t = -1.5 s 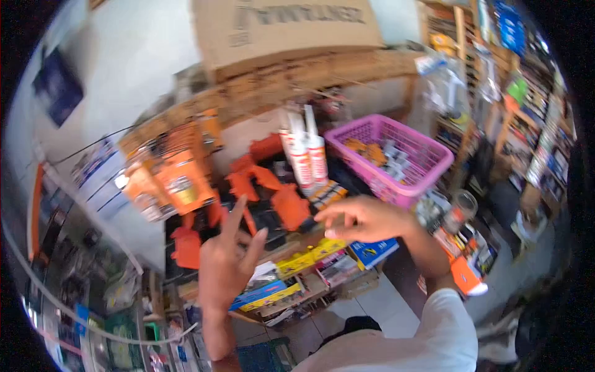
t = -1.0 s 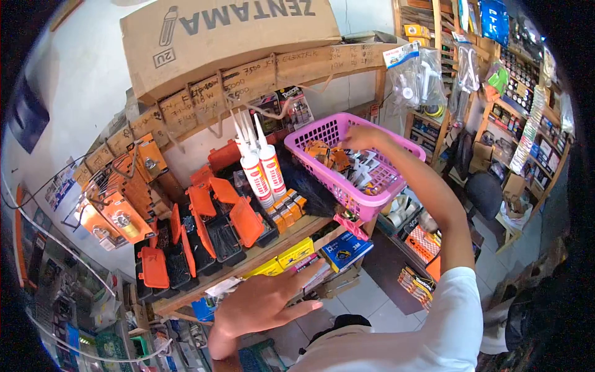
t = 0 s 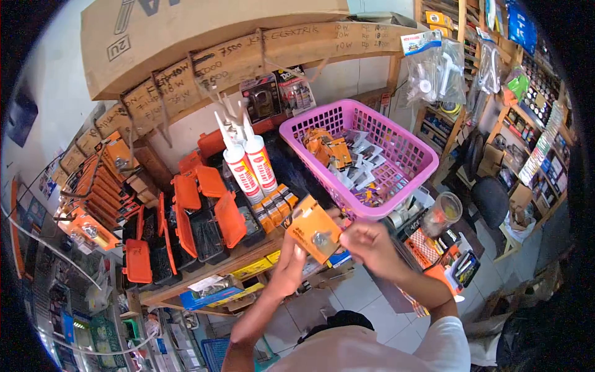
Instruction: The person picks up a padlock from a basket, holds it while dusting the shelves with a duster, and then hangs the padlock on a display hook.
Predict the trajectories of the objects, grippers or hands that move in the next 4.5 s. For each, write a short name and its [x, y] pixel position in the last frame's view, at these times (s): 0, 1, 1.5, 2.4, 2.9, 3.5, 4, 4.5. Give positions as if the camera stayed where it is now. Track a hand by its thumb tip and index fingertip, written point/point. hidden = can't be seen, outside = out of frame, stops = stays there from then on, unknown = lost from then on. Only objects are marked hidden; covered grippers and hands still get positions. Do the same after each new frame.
orange carded padlock: [314, 229] [237, 289] [201, 315] [208, 298] hidden hidden hidden hidden
black feather duster with pink handle: [307, 184] [311, 212] [279, 304] [227, 318] [227, 302] [222, 300] [222, 293] [225, 298]
left hand: [299, 248]/[307, 210] [201, 291]/[236, 262] [171, 324]/[189, 294] [167, 307]/[175, 286] [160, 305]/[172, 281] [153, 313]/[157, 289] [161, 307]/[162, 289] [158, 315]/[166, 287]
right hand: [342, 238]/[340, 244] [341, 264]/[327, 265] [337, 322]/[332, 321] [308, 319]/[299, 318] [312, 313]/[303, 310] [301, 313]/[295, 314] [308, 311]/[300, 316] [306, 310]/[296, 307]

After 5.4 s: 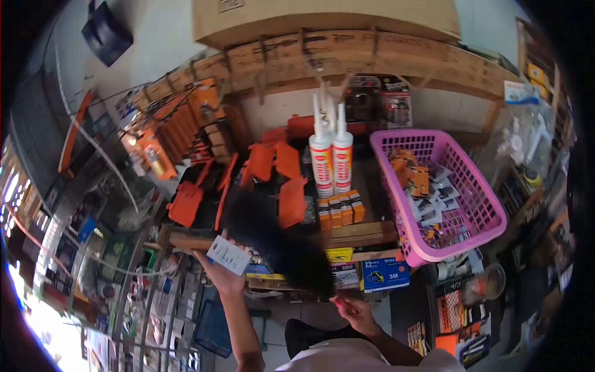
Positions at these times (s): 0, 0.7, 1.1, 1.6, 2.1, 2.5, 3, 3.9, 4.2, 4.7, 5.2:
orange carded padlock: [229, 254] [239, 243] [265, 254] [266, 249] [138, 152] [131, 150] [179, 137] [205, 107] stops
orange carded padlock: hidden hidden hidden hidden hidden hidden hidden hidden hidden [340, 247] [308, 275]
black feather duster with pink handle: [281, 246] [374, 201] [374, 205] [374, 205] [374, 205] [374, 205] [374, 205] [374, 205] [374, 205] [374, 205] [373, 211]
left hand: [196, 250]/[223, 231] [222, 236]/[230, 233] [247, 238]/[254, 242] [250, 243]/[254, 228] [172, 189]/[153, 153] [176, 185]/[158, 153] [176, 185]/[160, 155] [168, 208]/[152, 173] [215, 283]/[217, 238] [286, 248]/[325, 253] [294, 254]/[325, 278]
right hand: [339, 308]/[335, 296] [394, 266]/[389, 244] [375, 287]/[361, 285] [270, 269]/[269, 251] [139, 170]/[146, 168] [129, 160]/[140, 167] [177, 145]/[181, 151] [364, 170]/[377, 172] [410, 180]/[420, 182] [368, 251]/[372, 250] [372, 267]/[391, 255]

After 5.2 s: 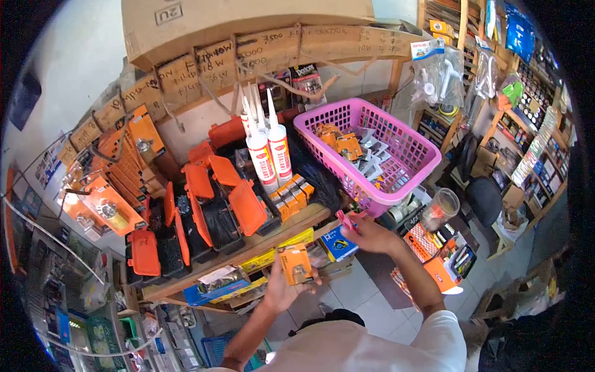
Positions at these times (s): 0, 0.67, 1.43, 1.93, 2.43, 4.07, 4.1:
orange carded padlock: [296, 264] [268, 265] [213, 274] [196, 304] [177, 323] [183, 310] [183, 310]
black feather duster with pink handle: [322, 186] [330, 235] [270, 274] [243, 290] [222, 319] [214, 321] [217, 315]
left hand: [274, 252]/[311, 259] [247, 260]/[279, 253] [222, 272]/[223, 250] [186, 304]/[192, 280] [169, 330]/[172, 306] [181, 314]/[182, 293] [177, 316]/[178, 295]
right hand: [344, 232]/[353, 217] [334, 292]/[333, 295] [321, 309]/[323, 315] [304, 314]/[320, 321] [288, 332]/[298, 338] [281, 332]/[298, 340] [282, 330]/[298, 339]

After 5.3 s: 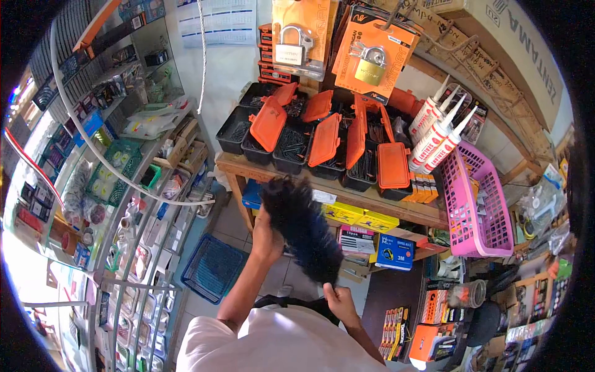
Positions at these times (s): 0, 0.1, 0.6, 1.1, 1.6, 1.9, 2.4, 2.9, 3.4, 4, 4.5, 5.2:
orange carded padlock: hidden hidden [295, 206] [296, 202] [299, 196] [427, 183] [473, 84] [405, 52] [401, 48] stops
orange carded padlock: hidden hidden hidden hidden hidden hidden hidden hidden hidden hidden [506, 179] [388, 244]
black feather duster with pink handle: [303, 232] [295, 236] [458, 223] [440, 198] [447, 205] stops
left hand: [266, 204]/[282, 194] [266, 204]/[284, 194] [275, 200]/[289, 189] [284, 201]/[291, 190] [293, 195]/[299, 183] [411, 175]/[418, 153] [433, 70]/[423, 13] [414, 79]/[413, 17] [419, 136]/[432, 71] [445, 219]/[454, 164] [429, 247]/[447, 211] [383, 225]/[400, 236]
right hand: [325, 286]/[331, 298] [325, 286]/[331, 299] [415, 270]/[406, 276] [440, 227]/[444, 221] [430, 234]/[448, 214] [410, 220]/[410, 180] [474, 97]/[449, 91] [407, 63]/[406, 67] [437, 200]/[438, 194] [470, 194]/[473, 194] [508, 185]/[507, 183] [441, 252]/[447, 254]

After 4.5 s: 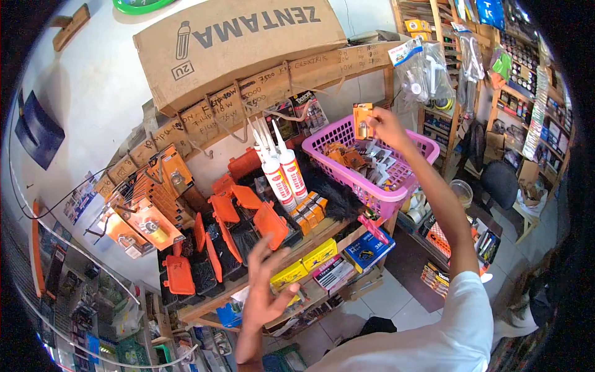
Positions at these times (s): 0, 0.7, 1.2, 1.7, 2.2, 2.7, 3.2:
orange carded padlock: [363, 121] [318, 277] [294, 293] hidden hidden hidden [221, 338]
black feather duster with pink handle: [337, 197] [338, 200] [342, 209] [287, 316] [276, 340] [264, 335] [261, 331]
left hand: [300, 282]/[286, 249] [300, 270]/[322, 262] [273, 290]/[295, 280] [243, 308]/[251, 295] [224, 327]/[229, 312] [224, 336]/[225, 325] [212, 341]/[216, 323]
right hand: [367, 123]/[367, 122] [371, 233]/[381, 225] [372, 274]/[368, 275] [352, 344]/[348, 332] [342, 347]/[336, 337] [334, 346]/[327, 335] [327, 346]/[320, 338]

